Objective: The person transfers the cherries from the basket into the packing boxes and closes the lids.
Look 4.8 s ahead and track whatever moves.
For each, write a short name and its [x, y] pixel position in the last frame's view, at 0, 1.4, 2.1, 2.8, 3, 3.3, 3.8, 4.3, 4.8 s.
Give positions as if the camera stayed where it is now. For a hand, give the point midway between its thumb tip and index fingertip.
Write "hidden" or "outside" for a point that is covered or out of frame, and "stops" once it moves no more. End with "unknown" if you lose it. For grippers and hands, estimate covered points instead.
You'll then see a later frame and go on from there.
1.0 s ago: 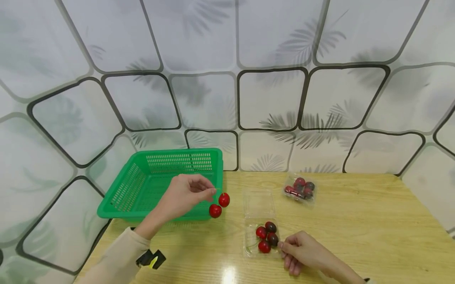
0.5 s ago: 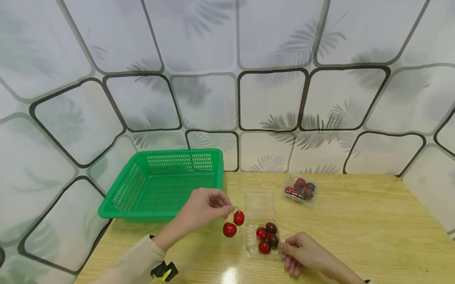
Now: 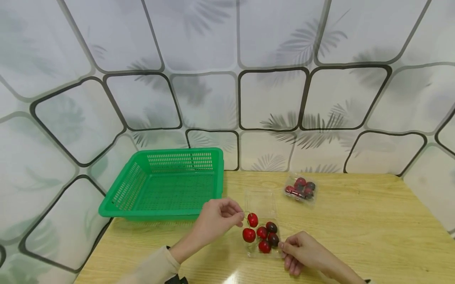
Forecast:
pair of red cherries: [251, 228] [256, 237] [258, 235] stops
clear plastic clamshell box with cherries: [262, 230] [265, 231] [265, 231] [266, 232] [267, 232] [267, 233] [267, 240] [267, 238] [267, 235]
left hand: [243, 215] [252, 229] [267, 230] [257, 227] [251, 242] [252, 259] [249, 266] [249, 266] [248, 261]
right hand: [280, 252] [283, 253] [283, 253] [286, 254] [286, 254] [286, 257] [283, 222] [280, 203] [285, 195]

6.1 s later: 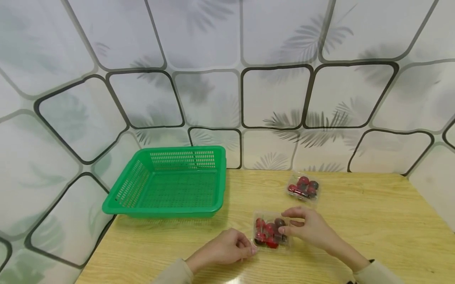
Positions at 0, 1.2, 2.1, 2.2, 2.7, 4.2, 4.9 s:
right hand: [280, 222] [290, 240] [290, 254] stops

